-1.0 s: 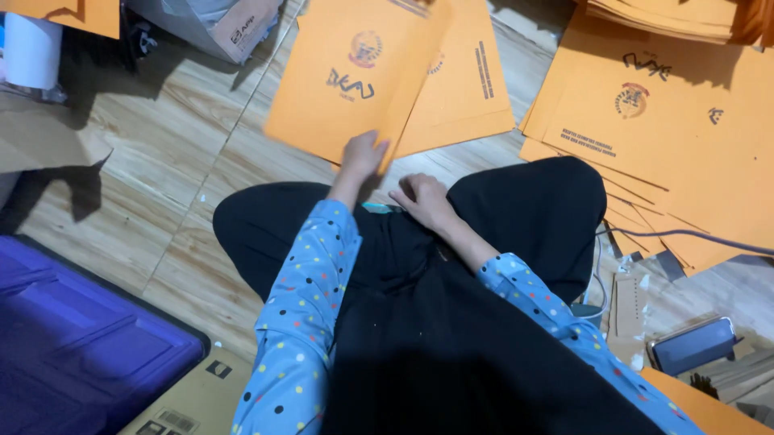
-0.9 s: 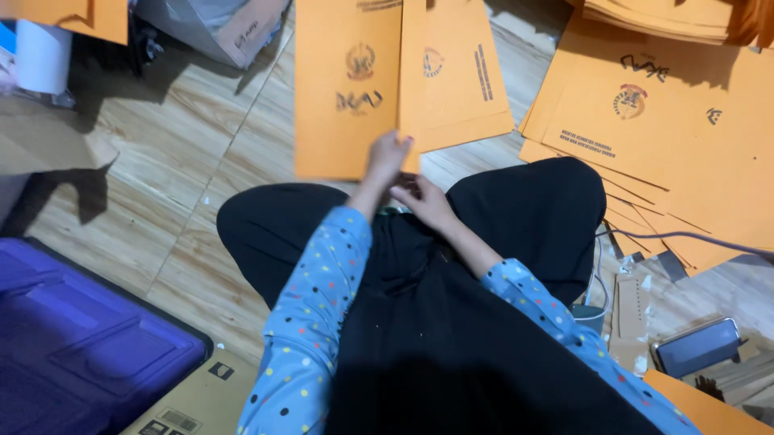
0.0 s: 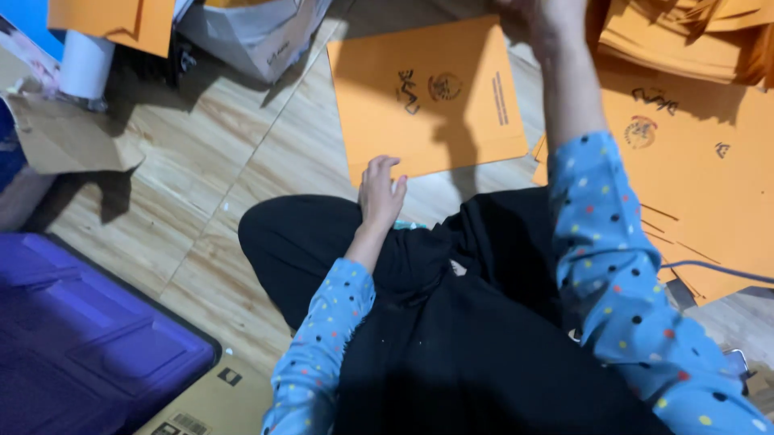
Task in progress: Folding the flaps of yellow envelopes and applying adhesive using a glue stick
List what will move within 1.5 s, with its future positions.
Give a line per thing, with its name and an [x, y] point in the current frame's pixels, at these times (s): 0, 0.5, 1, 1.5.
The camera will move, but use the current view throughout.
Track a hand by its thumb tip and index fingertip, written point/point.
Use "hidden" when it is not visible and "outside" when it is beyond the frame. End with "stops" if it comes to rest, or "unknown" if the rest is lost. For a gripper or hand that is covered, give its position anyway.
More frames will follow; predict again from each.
left hand: [402, 176]/[396, 159] [418, 167]/[399, 139] [353, 162]/[351, 155] [411, 173]/[396, 141]

